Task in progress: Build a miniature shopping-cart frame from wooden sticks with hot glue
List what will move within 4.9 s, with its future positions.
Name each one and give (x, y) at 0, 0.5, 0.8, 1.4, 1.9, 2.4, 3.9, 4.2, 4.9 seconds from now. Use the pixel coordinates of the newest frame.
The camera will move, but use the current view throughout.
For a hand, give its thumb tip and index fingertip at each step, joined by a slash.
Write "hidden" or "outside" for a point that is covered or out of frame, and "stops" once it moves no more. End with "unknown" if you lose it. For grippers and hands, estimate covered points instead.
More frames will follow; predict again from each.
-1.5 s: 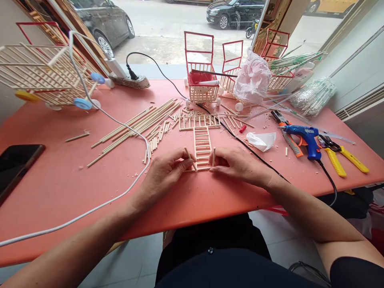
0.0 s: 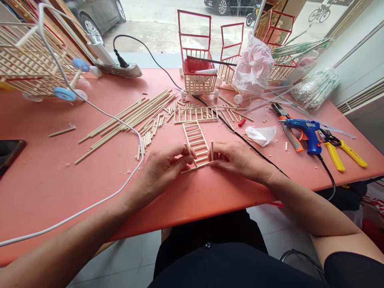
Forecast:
thin wooden stick: (190, 154) (190, 155) (190, 155) (190, 155) (191, 155) (186, 152) (219, 159) (217, 160) (209, 171)
left hand: (194, 157)/(195, 163) (192, 156)/(192, 163) (193, 157)/(192, 162) (193, 157)/(195, 163) (193, 158)/(195, 164) (192, 153)/(192, 160) (198, 152)/(206, 159) (199, 171)/(199, 163) (194, 175)/(197, 178)
right hand: (212, 162)/(212, 163) (212, 162)/(211, 162) (212, 162)/(210, 163) (211, 162)/(210, 162) (211, 162)/(209, 161) (211, 162)/(211, 162) (223, 147)/(225, 154) (225, 151)/(227, 158) (218, 167)/(210, 172)

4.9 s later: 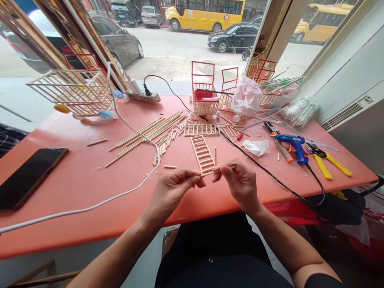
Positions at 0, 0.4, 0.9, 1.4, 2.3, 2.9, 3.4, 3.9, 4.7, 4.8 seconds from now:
thin wooden stick: (213, 172) (215, 175) (211, 190) (207, 187) (209, 181) (217, 175) (226, 178) (230, 180) (232, 177) (232, 177)
left hand: (201, 175)/(203, 179) (208, 180)/(202, 191) (203, 192)/(201, 203) (198, 186)/(198, 193) (202, 184)/(202, 188) (198, 190)/(203, 196) (175, 165)/(174, 177) (198, 170)/(201, 172) (200, 168)/(198, 179) (199, 168)/(199, 178)
right hand: (220, 167)/(214, 172) (222, 167)/(216, 175) (222, 180)/(215, 189) (220, 183)/(212, 190) (222, 176)/(214, 182) (222, 164)/(217, 176) (226, 160)/(225, 177) (223, 163)/(226, 181) (223, 162)/(228, 177) (223, 162)/(228, 177)

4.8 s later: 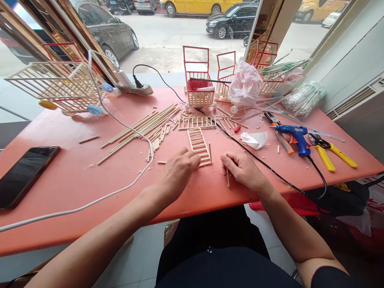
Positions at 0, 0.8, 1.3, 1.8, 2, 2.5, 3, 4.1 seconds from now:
thin wooden stick: (228, 171) (228, 171) (220, 166) (211, 166) (209, 167) (210, 166) (212, 165) (214, 165)
left hand: (195, 162)/(194, 173) (191, 164)/(195, 168) (194, 167)/(195, 170) (191, 165)/(195, 166) (190, 166)/(194, 164) (188, 164)/(190, 164) (189, 169)/(183, 175) (158, 154)/(156, 158)
right hand: (219, 156)/(224, 171) (220, 155)/(225, 171) (224, 156)/(217, 166) (219, 161)/(213, 166) (217, 164)/(211, 168) (220, 162)/(210, 165) (224, 159)/(213, 162) (224, 160)/(215, 164)

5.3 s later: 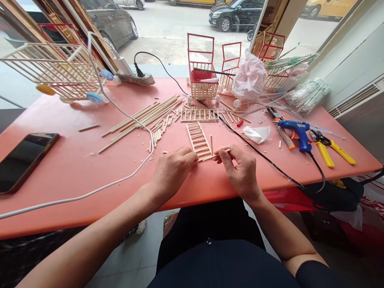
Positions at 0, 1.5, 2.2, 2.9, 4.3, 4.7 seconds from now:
thin wooden stick: (216, 154) (223, 159) (224, 161) (231, 161) (211, 160) (206, 159)
left hand: (191, 160)/(193, 165) (194, 161)/(203, 164) (198, 206)/(201, 214) (148, 161)/(141, 167) (200, 156)/(201, 161) (200, 162)/(203, 164)
right hand: (219, 151)/(216, 157) (225, 149)/(225, 163) (225, 150)/(224, 163) (235, 147)/(231, 161) (211, 154)/(213, 161) (206, 155)/(208, 161)

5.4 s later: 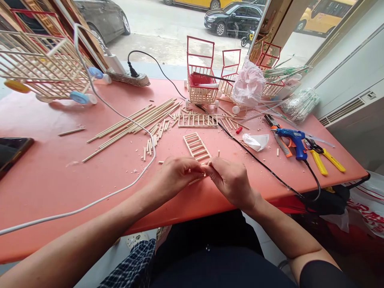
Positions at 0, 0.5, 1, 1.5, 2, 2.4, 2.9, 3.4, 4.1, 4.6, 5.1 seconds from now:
thin wooden stick: (204, 166) (204, 165) (202, 158) (191, 145) (190, 145) (190, 144) (191, 145) (194, 148) stops
blue hot glue gun: (296, 138) (296, 138) (296, 138) (294, 138) (309, 134) (340, 138) (248, 179) (238, 176) stops
left hand: (205, 172)/(205, 178) (207, 171)/(206, 177) (204, 170)/(199, 178) (199, 157)/(194, 161) (199, 156)/(194, 160) (199, 153)/(193, 158) (199, 155)/(194, 160) (200, 159)/(197, 164) (201, 160)/(198, 165) stops
right hand: (203, 167)/(209, 176) (204, 166)/(206, 172) (300, 140)/(293, 143) (292, 145)/(297, 147) (312, 133)/(311, 141) (329, 147)/(322, 150) (250, 191)/(241, 191) (239, 184)/(238, 191) (237, 184)/(233, 185) (236, 184)/(232, 183) (237, 184)/(237, 187)

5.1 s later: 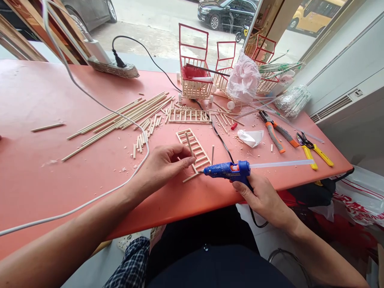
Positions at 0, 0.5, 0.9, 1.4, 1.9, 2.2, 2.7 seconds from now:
thin wooden stick: (190, 146) (189, 145) (187, 143) (188, 144) (187, 144) (187, 143) (177, 134)
blue hot glue gun: (232, 171) (234, 170) (235, 169) (232, 169) (234, 171) (230, 174) (240, 186)
left hand: (197, 159)/(193, 163) (196, 155)/(193, 162) (195, 155)/(191, 160) (196, 157)/(191, 162) (196, 155)/(192, 160) (196, 155)/(190, 160) (189, 147)/(185, 152)
right hand: (232, 180)/(232, 183) (235, 180)/(235, 189) (235, 179)/(237, 188) (232, 179)/(235, 187) (233, 180)/(239, 188) (230, 185)/(235, 191) (235, 194)/(232, 189)

